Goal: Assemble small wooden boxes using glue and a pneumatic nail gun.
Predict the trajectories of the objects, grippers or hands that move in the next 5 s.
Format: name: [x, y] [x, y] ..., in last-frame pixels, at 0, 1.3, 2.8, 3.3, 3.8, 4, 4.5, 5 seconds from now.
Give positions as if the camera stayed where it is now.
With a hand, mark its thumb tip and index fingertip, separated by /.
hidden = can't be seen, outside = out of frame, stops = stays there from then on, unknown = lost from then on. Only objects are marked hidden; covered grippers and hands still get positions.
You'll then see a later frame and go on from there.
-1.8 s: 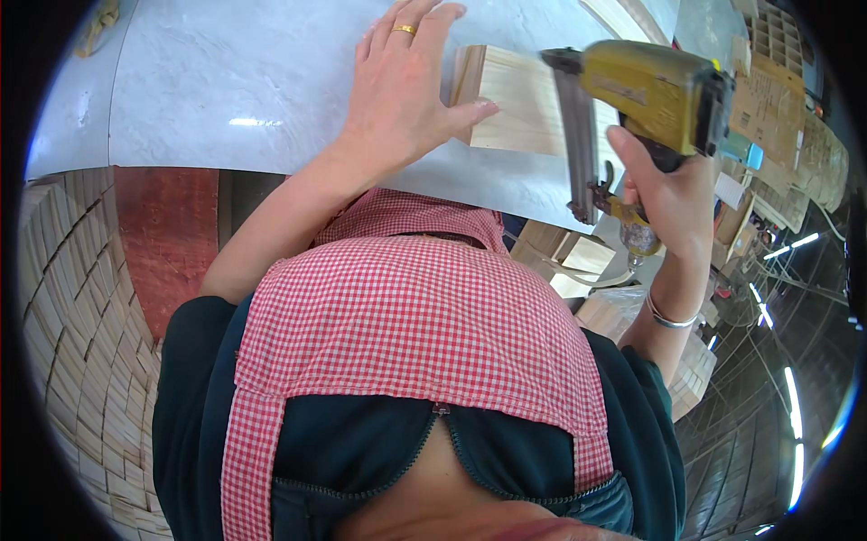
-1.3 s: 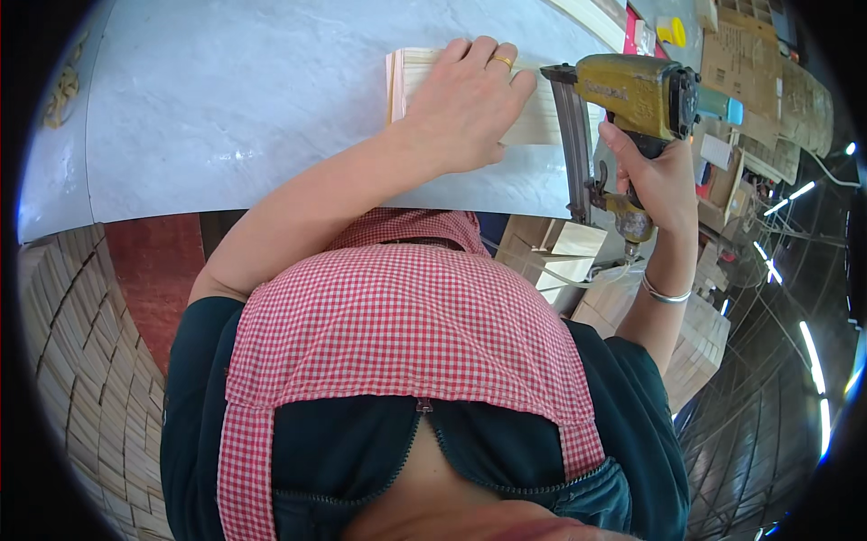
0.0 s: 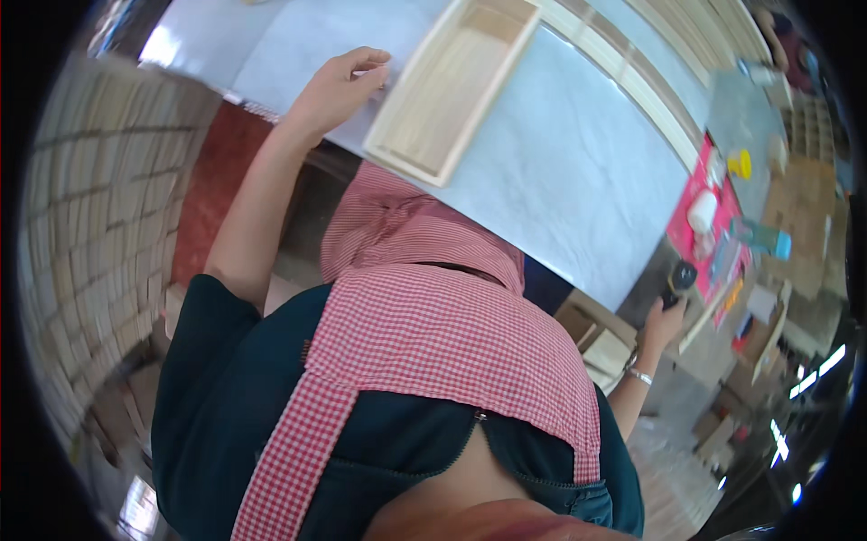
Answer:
finished wooden box: [452, 85] [209, 285] hidden hidden hidden hidden hidden hidden
grooved wooden strip folding into a box frame: [610, 64] [610, 64] [555, 35] [553, 33] [513, 84] [489, 108] [485, 104] [480, 107]
left hand: [387, 73]/[387, 67] [240, 289]/[240, 294] outside outside [391, 40]/[421, 12] [408, 51]/[426, 28] [430, 54]/[429, 32] [403, 126]/[433, 55]
right hand: [662, 295]/[677, 290] [675, 177]/[698, 171] [647, 166]/[655, 156] [654, 169]/[663, 161] [517, 158]/[513, 148] [479, 130]/[487, 123] [466, 126]/[481, 122] [472, 127]/[486, 124]

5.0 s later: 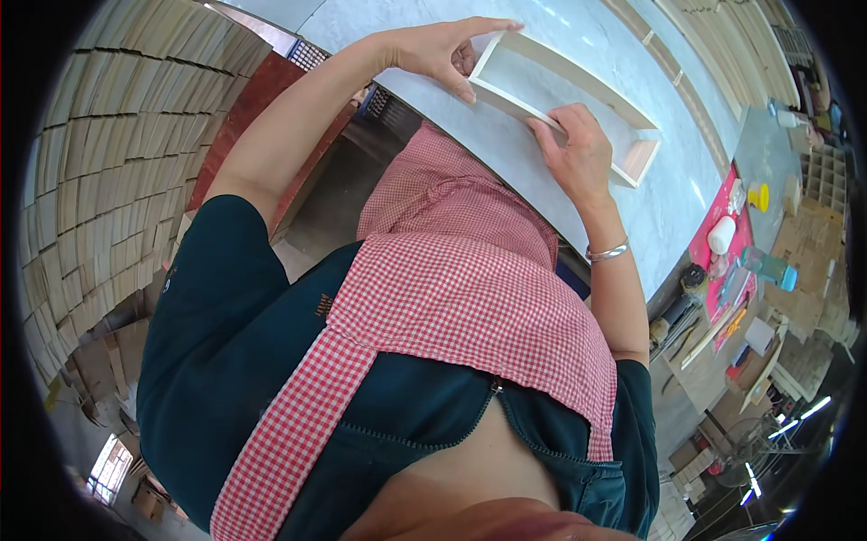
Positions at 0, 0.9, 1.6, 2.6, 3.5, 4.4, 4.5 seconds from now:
grooved wooden strip folding into a box frame: [565, 104] [567, 108] [565, 104] [593, 137] [582, 132] [631, 149] [631, 149]
tan rubber band: hidden hidden hidden hidden outside [671, 146] [634, 164]
left hand: [474, 107]/[512, 46] [459, 98]/[505, 35] [454, 101]/[488, 27] [505, 107]/[551, 45] outside [658, 142]/[637, 142] [661, 166]/[627, 159]
right hand: [539, 122]/[552, 122] [620, 193]/[663, 159] [613, 186]/[644, 130] [624, 229]/[666, 183] [631, 220]/[668, 180] [626, 177]/[675, 136] [610, 172]/[625, 159]

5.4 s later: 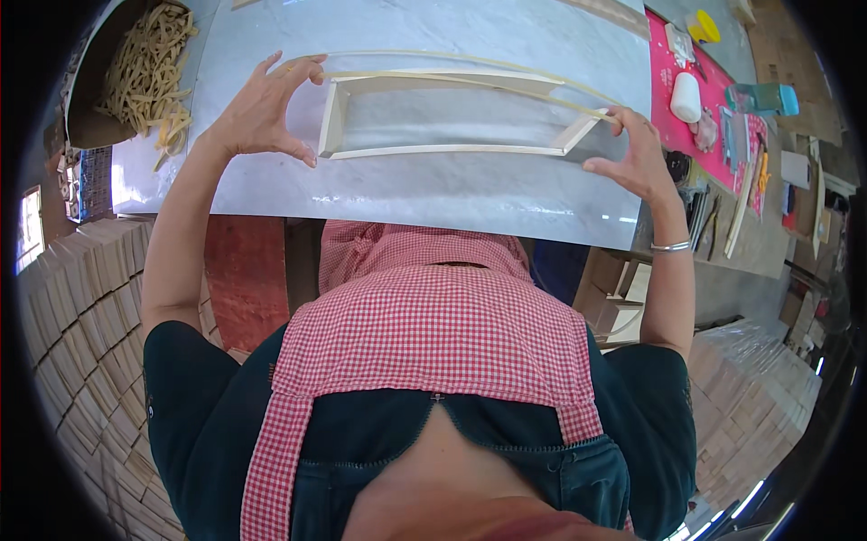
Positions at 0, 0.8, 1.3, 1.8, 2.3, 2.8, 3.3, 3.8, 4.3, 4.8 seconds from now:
grooved wooden strip folding into a box frame: [454, 114] [447, 118] [443, 119] [441, 117] [445, 114] [442, 116] [447, 114] [449, 130] [432, 136] [445, 134]
tan rubber band: [461, 68] [446, 77] [435, 137] [435, 151] [443, 146] [441, 151] [447, 148] hidden hidden hidden
left hand: [310, 161]/[312, 80] [319, 176]/[332, 83] [338, 165]/[327, 134] [337, 144]/[327, 135] [345, 151]/[351, 133] [329, 158]/[332, 142] [329, 134]/[331, 119] [328, 103]/[342, 120] [349, 120]/[343, 98] [339, 115]/[340, 102]
right hand: [585, 161]/[604, 125] [559, 175]/[581, 116] [554, 172]/[579, 165] [555, 157]/[573, 181] [561, 160]/[575, 170] [570, 157]/[559, 147] [575, 146]/[563, 135] [576, 102]/[565, 120] [493, 101]/[512, 88] [550, 70]/[555, 74]

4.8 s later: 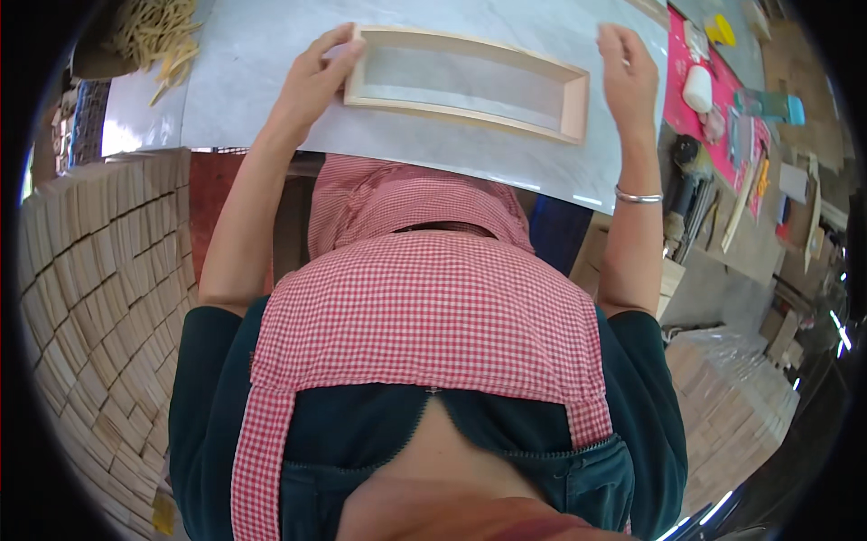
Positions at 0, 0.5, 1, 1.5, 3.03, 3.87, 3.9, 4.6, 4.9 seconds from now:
grooved wooden strip folding into a box frame: [467, 83] [465, 83] [464, 91] [464, 96] [494, 54] [502, 54] [502, 53] [488, 46] [491, 51]
white glue bottle with red nozzle: [698, 88] [698, 88] [698, 88] [698, 88] [604, 71] [502, 56] [502, 53] [537, 32] [589, 55]
left hand: [363, 48]/[363, 40] [354, 26]/[363, 34] [344, 104]/[338, 74] [348, 115]/[351, 73] [407, 81]/[394, 36] stops
right hand: [583, 33]/[584, 40] [590, 73]/[585, 94] [581, 147]/[577, 144] [578, 151]/[575, 135] [624, 81]/[637, 70] [488, 69]/[524, 30] [487, 65]/[523, 26] [522, 35]/[566, 10] [576, 55]/[621, 42]

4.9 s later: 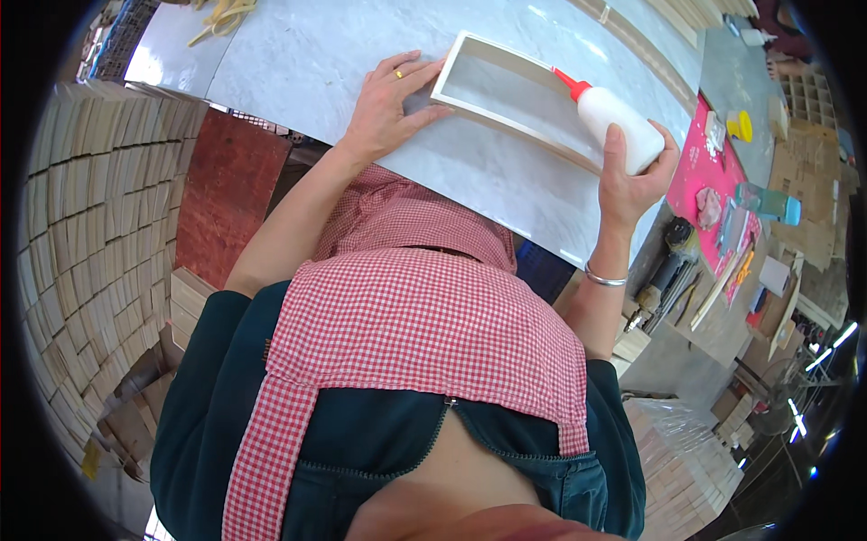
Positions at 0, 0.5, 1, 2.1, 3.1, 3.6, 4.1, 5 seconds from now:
grooved wooden strip folding into a box frame: [528, 99] [533, 103] [535, 104] [539, 101] [533, 102] [533, 106] [525, 105] [363, 2]
white glue bottle with red nozzle: [616, 127] [663, 172] [674, 194] [526, 145] [650, 241] [693, 227] [700, 171] [700, 171]
left hand: [446, 111]/[446, 64] [440, 109]/[444, 64] [440, 109]/[441, 63] [442, 107]/[447, 64] [438, 108]/[440, 62] [426, 109]/[430, 35] [419, 119]/[425, 45] [260, 78]/[306, 31]
right hand: [608, 127]/[650, 124] [660, 171]/[689, 178] [672, 192]/[700, 201] [518, 151]/[563, 128] [650, 241]/[675, 244] [689, 233]/[703, 245] [711, 174]/[717, 187] [590, 211]/[604, 189]

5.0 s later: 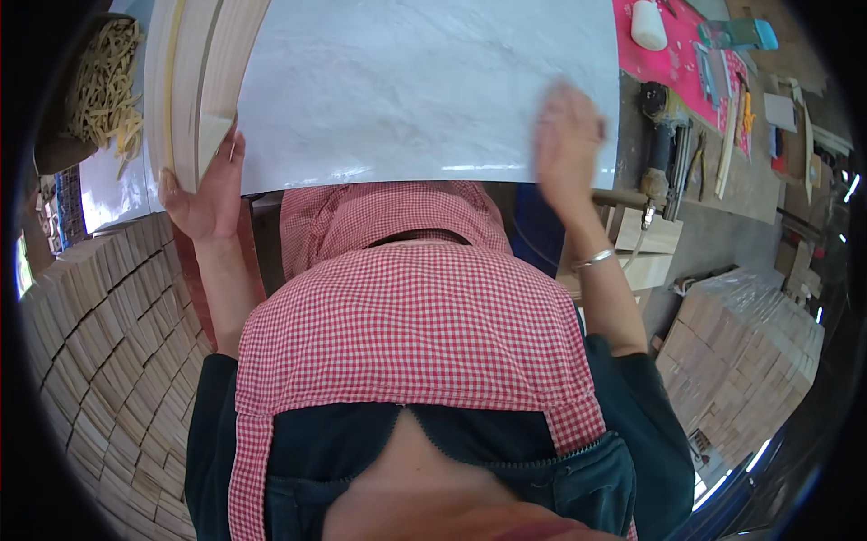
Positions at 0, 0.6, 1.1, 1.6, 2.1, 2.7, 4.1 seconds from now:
grooved wooden strip folding into a box frame: [201, 68] [310, 41] [415, 60] [411, 69] [432, 59] [419, 92] [424, 99]
thin rectangular wooden panel: hidden hidden hidden [638, 274] [740, 124] [403, 59] [433, 58]
left hand: [165, 177]/[186, 111] [195, 161]/[209, 122] [310, 114]/[292, 42] [299, 123]/[287, 55] [308, 111]/[299, 81] [325, 106]/[312, 88] [301, 109]/[294, 98]
right hand: [544, 122]/[548, 93] [498, 57]/[492, 44] [701, 173]/[707, 185] [628, 263]/[626, 285] [691, 162]/[725, 152] [491, 91]/[455, 22] [566, 116]/[568, 108]

